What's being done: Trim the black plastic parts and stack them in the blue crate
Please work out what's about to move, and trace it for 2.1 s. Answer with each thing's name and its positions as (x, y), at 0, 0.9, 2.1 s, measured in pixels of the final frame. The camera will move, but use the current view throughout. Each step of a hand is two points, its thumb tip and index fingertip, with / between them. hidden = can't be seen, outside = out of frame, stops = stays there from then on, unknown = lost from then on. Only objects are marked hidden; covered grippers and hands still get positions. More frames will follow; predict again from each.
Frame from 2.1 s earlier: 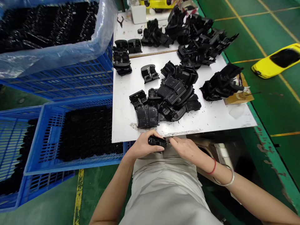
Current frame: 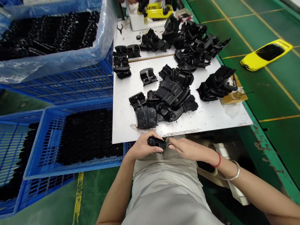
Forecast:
black plastic toy car interior part: (157, 142) (156, 142) (158, 151)
red-handled cutting pliers: (168, 143) (172, 143) (175, 148)
left hand: (164, 150)/(162, 140) (164, 149)/(161, 140) (167, 160)/(162, 146)
right hand: (169, 146)/(174, 149) (172, 144)/(176, 148) (169, 151)/(167, 150)

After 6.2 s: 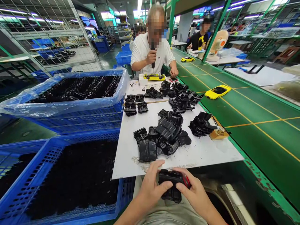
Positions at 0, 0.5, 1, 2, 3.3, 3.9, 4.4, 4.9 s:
black plastic toy car interior part: (171, 184) (165, 178) (164, 172) (166, 175) stops
red-handled cutting pliers: (186, 181) (185, 171) (181, 174) (179, 176) (178, 177) stops
left hand: (170, 183)/(165, 164) (171, 176)/(168, 165) (171, 178)/(168, 166) (172, 182)/(170, 169) stops
right hand: (176, 181)/(172, 170) (179, 171)/(175, 166) (180, 176)/(182, 182) (174, 179)/(181, 183) stops

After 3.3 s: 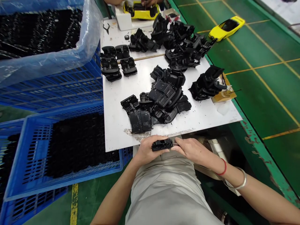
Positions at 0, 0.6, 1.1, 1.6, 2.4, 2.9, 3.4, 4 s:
right hand: (172, 148)/(177, 148) (172, 149)/(179, 147) (171, 149)/(179, 147) (171, 148)/(179, 147) (175, 147)/(183, 152) (180, 148)/(185, 152) (180, 150)/(184, 154) (178, 150)/(183, 153)

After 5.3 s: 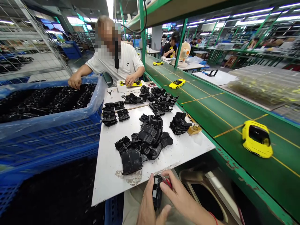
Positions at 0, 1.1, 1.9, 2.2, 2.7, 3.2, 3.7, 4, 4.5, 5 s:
black plastic toy car interior part: (157, 191) (152, 188) (146, 185) stops
red-handled cutting pliers: (168, 184) (168, 187) (158, 182) stops
left hand: (161, 200)/(151, 178) (158, 195)/(155, 178) (153, 192)/(151, 178) stops
right hand: (161, 184)/(161, 182) (155, 181)/(158, 183) (162, 182)/(161, 184) (164, 180)/(161, 182) (166, 181)/(162, 185) stops

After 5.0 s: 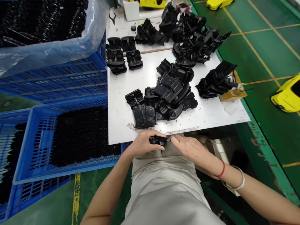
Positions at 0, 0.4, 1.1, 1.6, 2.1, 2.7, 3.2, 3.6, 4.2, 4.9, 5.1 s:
right hand: (181, 141)/(174, 143) (180, 140)/(174, 143) (181, 141)/(173, 142) (177, 140)/(172, 141) (175, 142)/(173, 144) (172, 144)/(174, 146) (169, 143)/(177, 146) (170, 144)/(176, 147) (177, 142)/(175, 145) (171, 141)/(170, 143) (172, 141)/(172, 143)

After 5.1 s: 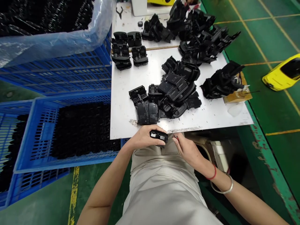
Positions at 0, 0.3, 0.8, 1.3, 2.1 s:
black plastic toy car interior part: (159, 136) (160, 136) (159, 137) (157, 142) (180, 144)
left hand: (166, 143)/(166, 134) (167, 144)/(167, 134) (167, 145)/(168, 135) (164, 150)/(163, 137) (165, 154)/(167, 144)
right hand: (173, 139)/(173, 142) (171, 137)/(171, 139) (171, 136)/(171, 138) (173, 139)/(170, 138) (185, 149)/(178, 143)

